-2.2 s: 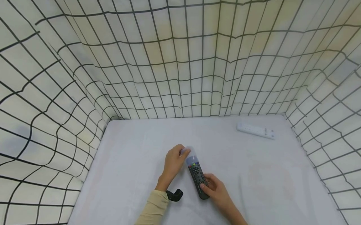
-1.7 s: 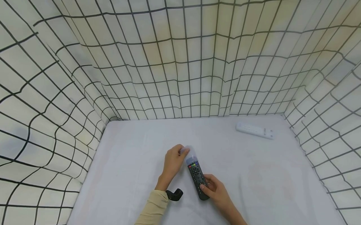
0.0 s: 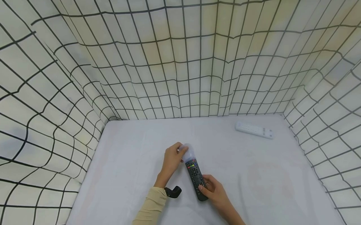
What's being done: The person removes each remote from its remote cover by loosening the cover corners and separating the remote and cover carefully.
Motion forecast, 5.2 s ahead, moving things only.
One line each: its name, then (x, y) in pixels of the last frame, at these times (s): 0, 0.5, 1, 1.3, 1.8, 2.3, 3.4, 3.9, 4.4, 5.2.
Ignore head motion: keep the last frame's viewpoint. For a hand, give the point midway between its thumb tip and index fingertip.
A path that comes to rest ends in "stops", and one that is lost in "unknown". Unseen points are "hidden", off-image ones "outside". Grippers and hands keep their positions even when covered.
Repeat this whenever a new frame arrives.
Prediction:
black remote control: (196, 179) (197, 178) (198, 179) (198, 179) (198, 181) (198, 181) (198, 180) (198, 178) (197, 174) (191, 170)
small translucent remote cover: (188, 153) (188, 148) (184, 143) (179, 141) (168, 137) (163, 137) stops
left hand: (180, 148) (180, 143) (178, 137) (173, 135) (162, 132) (157, 133) (152, 131) (148, 132) (152, 141) (174, 155)
right hand: (191, 180) (192, 179) (192, 180) (192, 180) (193, 182) (193, 181) (193, 181) (192, 178) (191, 174) (186, 171)

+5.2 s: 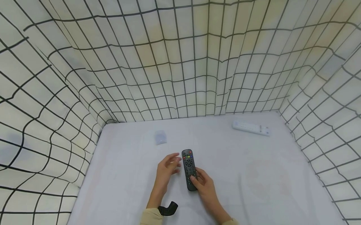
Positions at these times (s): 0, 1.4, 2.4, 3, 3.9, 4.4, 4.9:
black remote control: (190, 170) (180, 161) (177, 150) stops
left hand: (172, 155) (168, 151) (166, 144) (165, 144) (166, 143) (182, 139) (199, 134)
right hand: (184, 170) (177, 160) (174, 148) (173, 149) (179, 151) (191, 149) (207, 145)

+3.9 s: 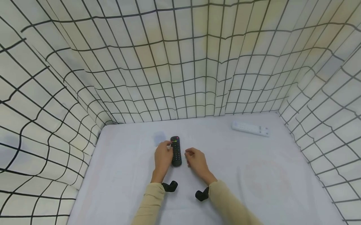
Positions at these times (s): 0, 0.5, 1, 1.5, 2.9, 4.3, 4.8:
left hand: (166, 144) (181, 140) (198, 135) (210, 131) (224, 126) stops
right hand: (178, 152) (191, 151) (207, 146) (223, 139) (256, 132) stops

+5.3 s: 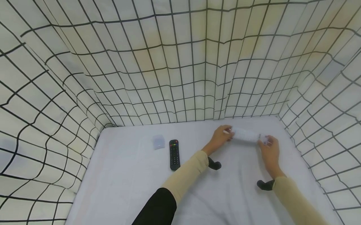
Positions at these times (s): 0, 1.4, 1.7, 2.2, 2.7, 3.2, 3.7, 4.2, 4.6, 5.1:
white remote in translucent cover: (249, 136) (230, 152) (226, 155) (221, 158) (217, 160) (214, 163) (212, 166) (207, 172) (204, 173) (204, 173)
left hand: (226, 130) (211, 142) (207, 144) (204, 146) (204, 149) (203, 154) (200, 156) (195, 157) (192, 158) (191, 158)
right hand: (256, 138) (237, 156) (231, 159) (222, 162) (214, 162) (208, 164) (204, 167) (201, 170) stops

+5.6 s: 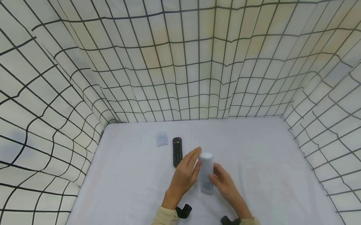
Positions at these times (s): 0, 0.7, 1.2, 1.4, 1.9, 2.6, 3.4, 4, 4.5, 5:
left hand: (194, 155) (198, 161) stops
right hand: (201, 168) (203, 164) (204, 160) (202, 160) (202, 161) (202, 163) stops

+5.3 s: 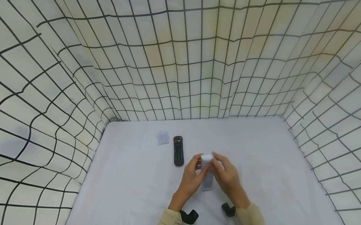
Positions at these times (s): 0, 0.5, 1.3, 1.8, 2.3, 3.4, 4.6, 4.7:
right hand: (204, 161) (206, 157) (207, 154) (207, 153) (207, 155) (207, 156) (207, 161) (205, 162)

